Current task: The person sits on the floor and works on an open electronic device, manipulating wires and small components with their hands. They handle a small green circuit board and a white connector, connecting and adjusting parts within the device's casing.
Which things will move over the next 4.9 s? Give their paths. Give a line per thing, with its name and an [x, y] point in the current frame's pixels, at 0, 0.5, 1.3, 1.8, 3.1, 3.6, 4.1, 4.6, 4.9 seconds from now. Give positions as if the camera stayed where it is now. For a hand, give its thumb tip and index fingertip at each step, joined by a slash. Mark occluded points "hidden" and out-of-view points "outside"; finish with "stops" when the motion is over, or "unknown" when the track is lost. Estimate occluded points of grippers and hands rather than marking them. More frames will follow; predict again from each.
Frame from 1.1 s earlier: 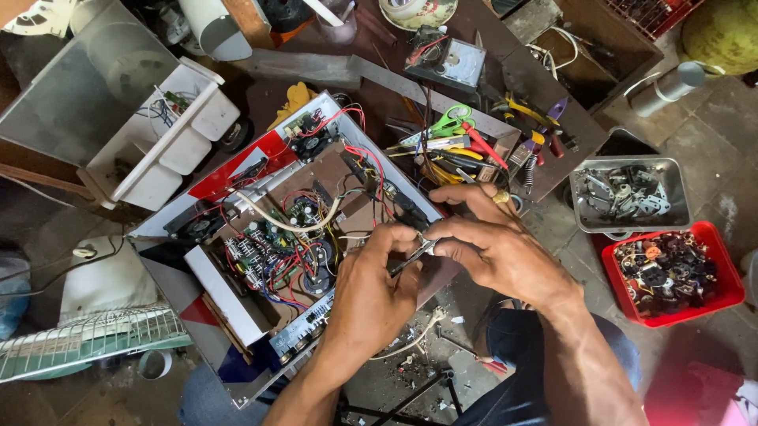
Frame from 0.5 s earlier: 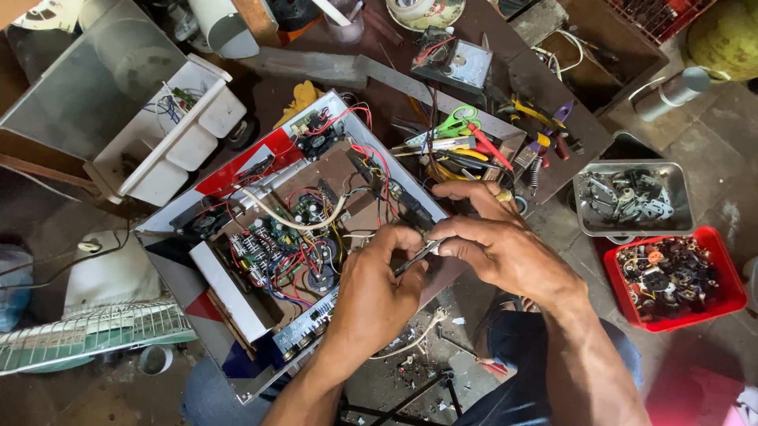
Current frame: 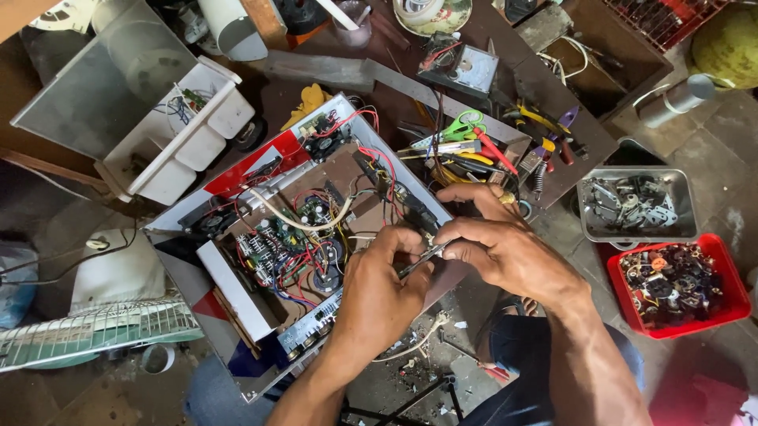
small green circuit board component with metal shaft: [439, 250] [438, 249] [437, 246] [438, 248] [436, 247] [422, 245] [428, 247] stops
left hand: [426, 266]/[421, 250] [425, 268]/[423, 255] [420, 276]/[421, 255] [421, 268]/[407, 238] [419, 258]/[422, 253] [406, 243]/[416, 250] [415, 249]/[422, 248] [416, 252]/[423, 246] [416, 252]/[419, 241]
right hand: [445, 253]/[439, 252] [445, 254]/[437, 249] [448, 248]/[436, 244] [447, 251]/[437, 247] [441, 258]/[433, 244] [440, 253]/[431, 234] [445, 249]/[435, 236] [447, 254]/[439, 239] [445, 255]/[440, 241]

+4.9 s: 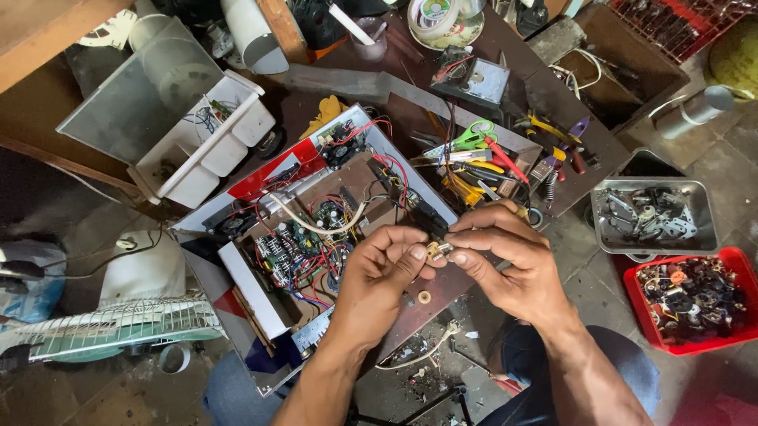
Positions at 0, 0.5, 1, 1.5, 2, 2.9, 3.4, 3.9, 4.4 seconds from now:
left hand: [425, 252]/[428, 242] [431, 259]/[425, 237] [437, 267]/[426, 241] [437, 260]/[438, 241] [433, 258]/[440, 254] [443, 267]/[443, 254] stops

